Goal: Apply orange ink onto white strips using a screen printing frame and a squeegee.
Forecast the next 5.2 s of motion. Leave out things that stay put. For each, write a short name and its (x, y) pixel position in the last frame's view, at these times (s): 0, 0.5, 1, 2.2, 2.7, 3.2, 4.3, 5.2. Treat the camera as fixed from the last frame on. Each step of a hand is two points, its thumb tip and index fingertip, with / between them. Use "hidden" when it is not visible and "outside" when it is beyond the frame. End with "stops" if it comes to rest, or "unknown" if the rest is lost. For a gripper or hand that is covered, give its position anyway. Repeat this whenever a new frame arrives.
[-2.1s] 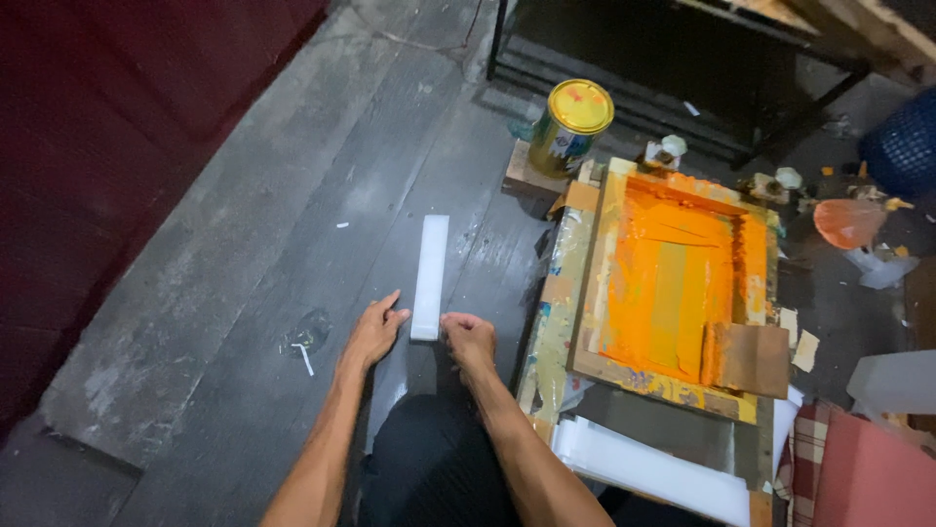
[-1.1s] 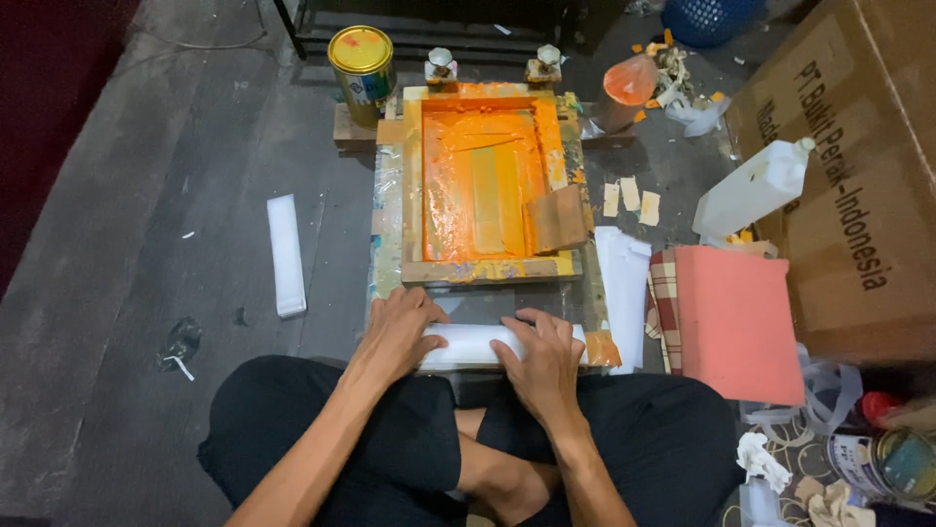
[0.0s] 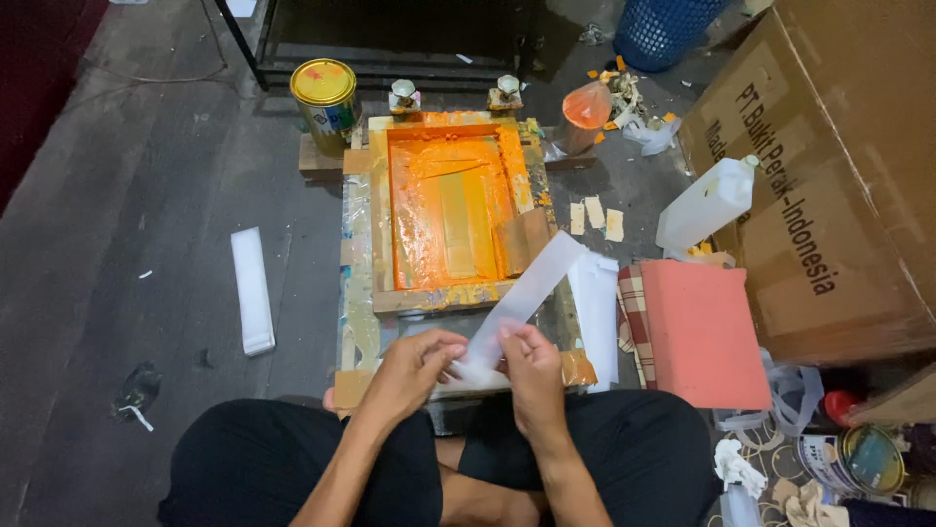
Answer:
wooden screen printing frame: (455, 211) (457, 212) (455, 171) (451, 152) (453, 153) (455, 202) (457, 218) (456, 210)
wooden squeegee: (525, 240) (525, 240) (525, 240) (525, 240) (525, 240) (525, 240) (527, 238) (455, 214)
single white strip: (522, 300) (511, 362) (479, 297) (436, 244) (427, 254) (427, 254) hidden hidden
left hand: (460, 349)/(470, 348) (393, 310)/(381, 294) (373, 231)/(347, 217) (368, 207)/(344, 188) (368, 210)/(345, 191) (388, 297)/(372, 273) (397, 222)/(375, 226) (398, 200)/(372, 204)
right hand: (504, 332)/(497, 331) (536, 361)/(520, 348) (495, 318)/(496, 300) (465, 331)/(460, 307) (467, 332)/(461, 309) (477, 348)/(469, 328) (510, 245)/(545, 221) (462, 216)/(458, 223)

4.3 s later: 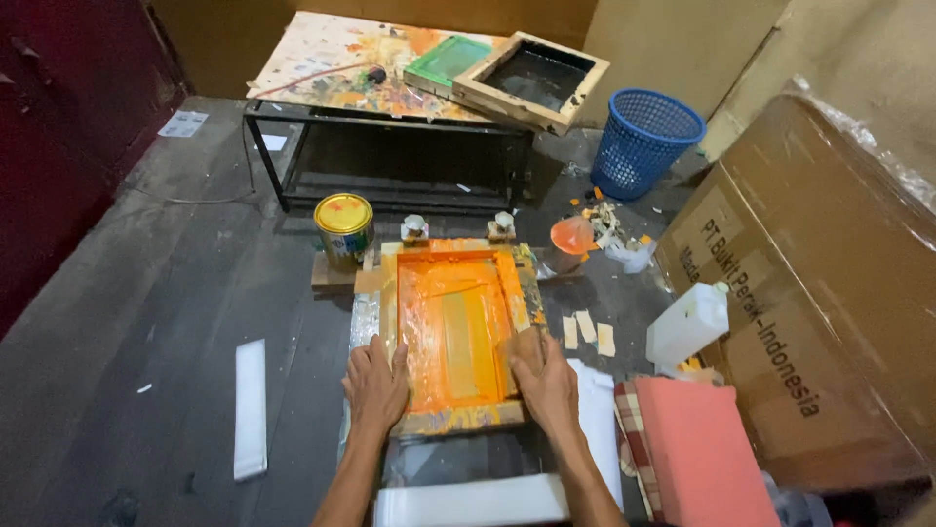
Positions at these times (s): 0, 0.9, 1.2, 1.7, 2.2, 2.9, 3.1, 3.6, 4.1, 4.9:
wooden squeegee: (524, 356) (450, 326) (453, 383) (449, 318) (448, 310) (453, 388) (447, 337) (446, 307) (448, 385) (443, 289)
left hand: (402, 340)/(379, 341) (404, 320)/(378, 320) (405, 334)/(376, 333) (399, 336)/(384, 344) (396, 333)/(378, 336) stops
right hand: (508, 363)/(540, 339) (463, 334)/(458, 341) (472, 388)/(469, 391) (467, 331)/(463, 330) (457, 323)/(450, 322) (472, 396)/(467, 399) (466, 352)/(463, 354) (462, 322)/(449, 312) (471, 391)/(462, 395) (455, 302)/(450, 301)

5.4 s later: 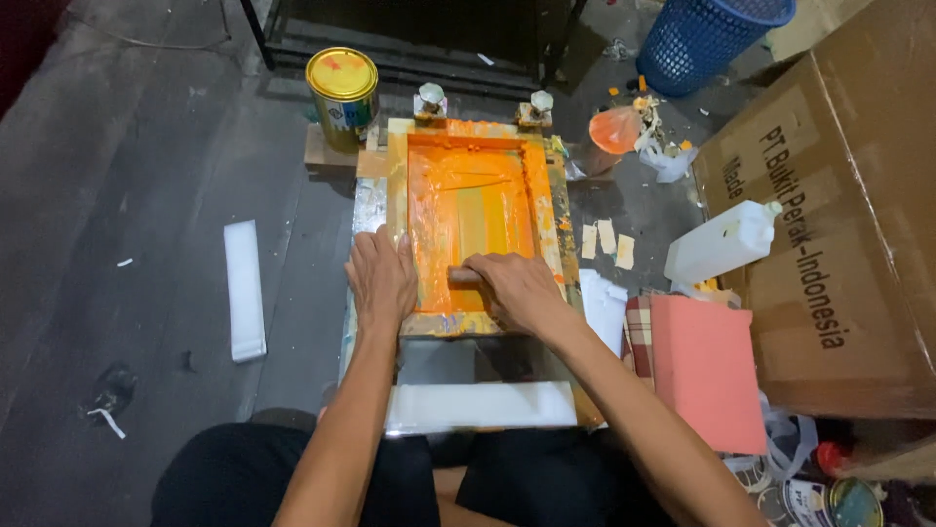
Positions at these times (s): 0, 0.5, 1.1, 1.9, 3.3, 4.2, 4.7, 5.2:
wooden squeegee: (469, 275) (477, 295) (469, 207) (476, 303) (473, 301) (467, 214) (471, 297) (474, 311)
right hand: (488, 288)/(474, 281) (504, 307)/(492, 303) (486, 222)/(472, 213) (494, 308)/(486, 311) (493, 307)/(484, 309) (480, 222)/(468, 218) (485, 303)/(479, 302) (490, 316)/(482, 320)

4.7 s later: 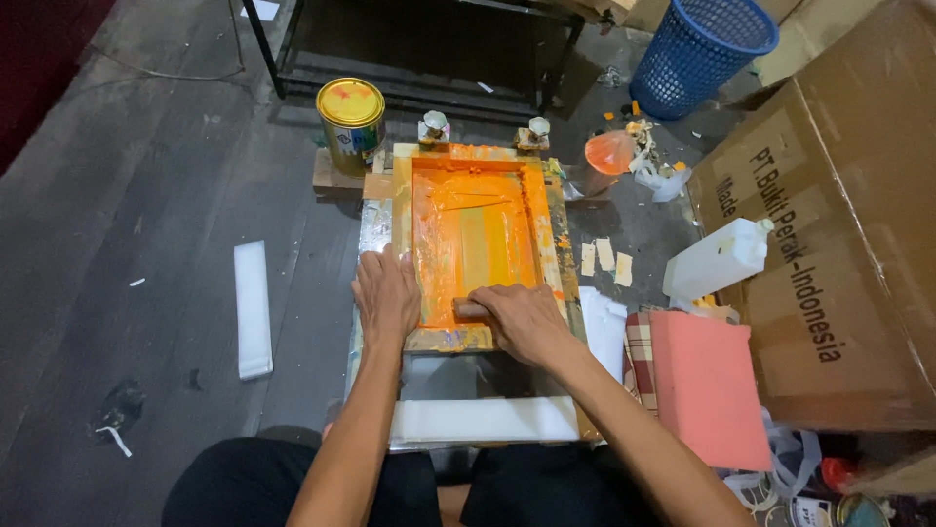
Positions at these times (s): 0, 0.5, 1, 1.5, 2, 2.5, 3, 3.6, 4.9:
wooden squeegee: (474, 309) (477, 322) (465, 219) (473, 294) (476, 316) (477, 257) (472, 250) (480, 316) (474, 314)
right hand: (488, 315)/(482, 313) (492, 327)/(485, 331) (483, 232)/(468, 220) (486, 300)/(478, 301) (493, 322)/(488, 326) (491, 262)/(474, 262) (485, 256)/(473, 255) (498, 323)/(488, 324) (488, 316)/(483, 324)

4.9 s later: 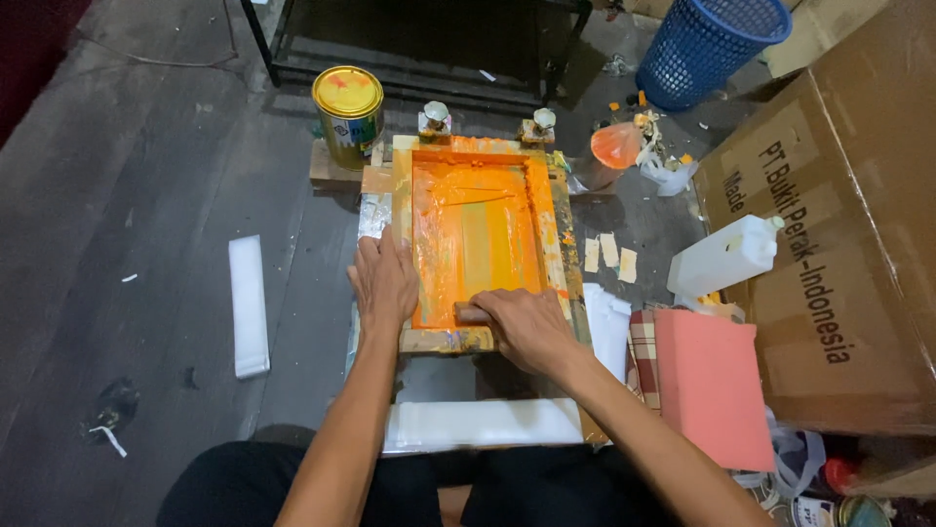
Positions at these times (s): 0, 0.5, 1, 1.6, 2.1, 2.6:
wooden squeegee: (475, 313) (479, 320) (470, 221) (479, 319) (481, 312) (473, 228)
right hand: (489, 315)/(485, 324) (497, 323)/(488, 330) (482, 232)/(468, 220) (497, 326)/(488, 328) (502, 319)/(489, 320) (488, 243)/(475, 228)

